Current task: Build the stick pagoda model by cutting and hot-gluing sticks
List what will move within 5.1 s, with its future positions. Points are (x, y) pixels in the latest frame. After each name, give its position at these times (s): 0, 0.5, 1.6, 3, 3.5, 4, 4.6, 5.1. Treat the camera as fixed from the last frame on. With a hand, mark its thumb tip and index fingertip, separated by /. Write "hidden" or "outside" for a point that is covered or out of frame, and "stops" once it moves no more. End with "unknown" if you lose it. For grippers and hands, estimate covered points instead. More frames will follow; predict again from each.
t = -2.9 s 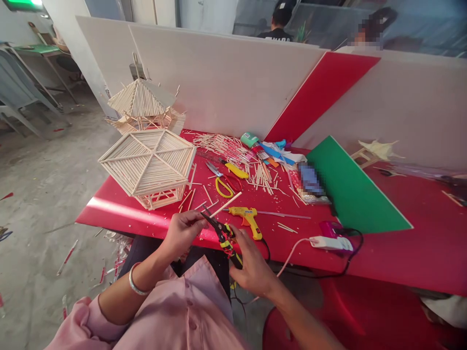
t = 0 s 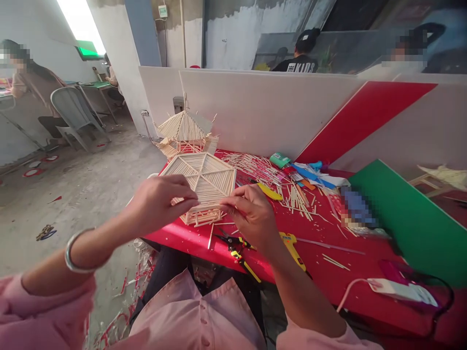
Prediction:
yellow hot glue gun: (290, 246) (290, 246) (290, 246) (284, 242) (305, 235) (246, 194) (237, 193) (243, 193)
thin wooden stick: (204, 205) (212, 205) (216, 204) hidden (202, 173) (187, 178) (188, 194) (196, 203)
left hand: (195, 201)/(197, 206) (201, 202)/(199, 209) (202, 204)/(197, 208) (203, 194)/(201, 196) (205, 181)/(202, 188) (189, 184)/(188, 187) (189, 188)/(188, 192) (198, 191)/(197, 195)
right hand: (223, 205)/(220, 204) (220, 201)/(219, 197) (226, 206)/(225, 199) (294, 257)/(294, 248) (301, 248)/(302, 245) (238, 205)/(248, 202) (233, 201)/(239, 195) (244, 203)/(246, 198)

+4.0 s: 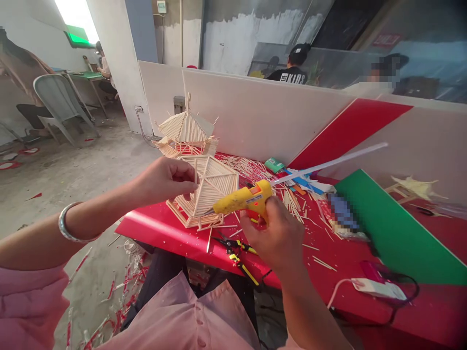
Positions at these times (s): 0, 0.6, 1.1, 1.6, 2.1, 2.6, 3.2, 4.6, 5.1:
yellow hot glue gun: (250, 198) (238, 196) (246, 197) (259, 196) (275, 198) (283, 198) (282, 200) (283, 203) (282, 204)
thin wooden stick: (196, 182) (196, 198) (202, 207) (215, 205) (225, 205) (230, 204) (230, 205) (228, 206) (227, 207)
left hand: (198, 187)/(195, 190) (197, 192)/(195, 195) (205, 195)/(204, 198) (211, 198)/(210, 203) (213, 202)/(216, 206) (217, 205)/(215, 209) (218, 204)/(215, 210) (222, 209)/(223, 209) (223, 204)/(223, 206)
right hand: (244, 209)/(254, 207) (239, 206)/(244, 200) (249, 207)/(251, 203) (263, 208)/(263, 204) (281, 208)/(279, 203) (290, 211)/(287, 207) (287, 211)/(286, 207) (287, 216)/(286, 211) (286, 215)/(285, 213)

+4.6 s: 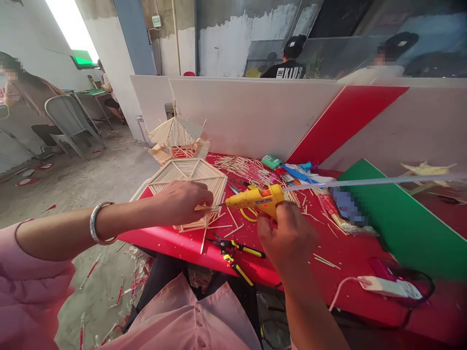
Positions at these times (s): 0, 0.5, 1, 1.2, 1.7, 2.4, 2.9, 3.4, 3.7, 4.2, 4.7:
yellow hot glue gun: (261, 199) (259, 201) (247, 203) (245, 202) (278, 235) (278, 241) stops
thin wooden stick: hidden hidden hidden hidden hidden hidden hidden hidden hidden (274, 169) (205, 245)
left hand: (203, 209)/(206, 210) (203, 204)/(205, 207) (178, 185)/(181, 189) (169, 190)/(172, 192) (226, 265)/(228, 270) (228, 239)/(234, 230) (238, 231)/(242, 219) (247, 221)/(240, 209) (248, 226)/(245, 215) (261, 262)/(271, 254) (182, 254)/(197, 242)
right hand: (268, 212)/(267, 208) (266, 212)/(265, 210) (253, 211)/(256, 207) (245, 212)/(257, 205) (281, 247)/(284, 245) (223, 203)/(224, 201) (244, 177)/(247, 172) unknown

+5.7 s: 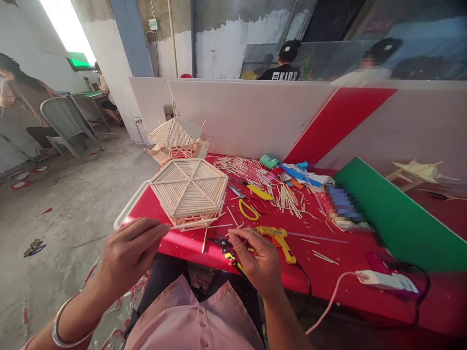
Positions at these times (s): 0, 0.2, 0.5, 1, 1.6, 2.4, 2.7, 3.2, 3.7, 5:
yellow hot glue gun: (277, 237) (277, 237) (277, 237) (277, 237) (277, 237) (277, 237) (277, 237) (276, 236) (286, 232) (265, 214)
thin wooden stick: (201, 227) (200, 227) (186, 204) (190, 200) (192, 200) (172, 199) (179, 210) (173, 213) (183, 238) (206, 227)
left hand: (157, 234)/(171, 229) (161, 232)/(171, 231) (156, 220)/(162, 218) (177, 216)/(179, 206) (160, 212)/(171, 208) (151, 211)/(158, 208) (145, 218)/(155, 217) (155, 220)/(156, 224) (167, 235)/(170, 239) (197, 227)/(202, 231)
right hand: (234, 236)/(228, 234) (230, 237)/(225, 236) (226, 225)/(221, 219) (198, 215)/(193, 206) (232, 220)/(227, 216) (221, 220)/(218, 213) (216, 225)/(213, 218) (287, 253)/(291, 243) (280, 242)/(284, 237) (251, 232)/(257, 226)

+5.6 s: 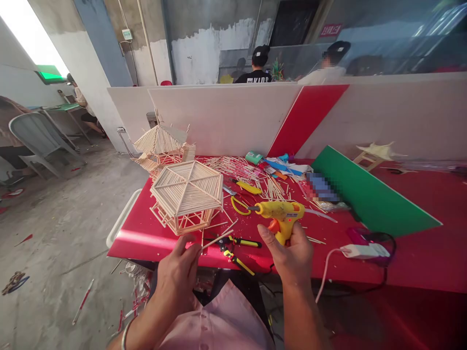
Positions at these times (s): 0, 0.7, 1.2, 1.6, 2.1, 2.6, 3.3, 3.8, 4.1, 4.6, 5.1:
yellow hot glue gun: (282, 214) (278, 226) (278, 231) stops
thin wooden stick: (217, 239) (204, 224) (199, 234) (199, 214) (200, 208) (200, 208) (196, 210) stops
left hand: (197, 249)/(202, 249) (178, 238)/(185, 233) (167, 246)/(177, 238) (170, 226)/(179, 225) (173, 218)/(182, 218) (175, 216)/(183, 217) (170, 218)/(175, 218) stops
right hand: (260, 224)/(272, 226) (272, 233)/(281, 237) (224, 263)/(219, 275) (232, 216)/(233, 208) (218, 207)/(217, 201) (217, 206)/(215, 201) stops

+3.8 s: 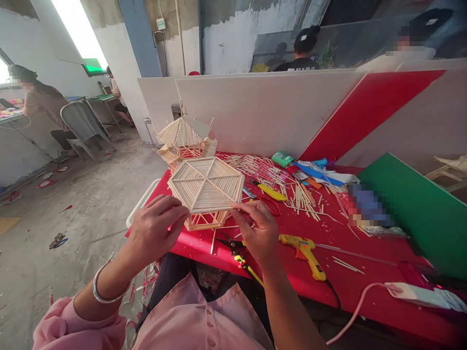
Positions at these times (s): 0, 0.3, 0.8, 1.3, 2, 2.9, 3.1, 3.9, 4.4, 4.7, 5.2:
thin wooden stick: (212, 210) (211, 210) (211, 210) (211, 210) (212, 209) (211, 209) (213, 215) (145, 232) (217, 210) stops
left hand: (183, 215)/(190, 216) (185, 213)/(190, 214) (185, 213)/(189, 214) (185, 213)/(190, 215) (184, 214)/(188, 214) (184, 215)/(190, 216) (179, 221)/(190, 215) (158, 244)/(174, 235) (190, 220)/(202, 219) (190, 215)/(204, 215) (193, 213)/(206, 214)
right hand: (234, 212)/(232, 205) (234, 211)/(231, 205) (234, 211)/(231, 206) (234, 212)/(231, 205) (235, 209)/(231, 200) (236, 211)/(235, 199) (244, 215)/(243, 214) (195, 258)/(194, 254) (237, 217)/(243, 202) (234, 212)/(236, 200) (235, 210)/(234, 201)

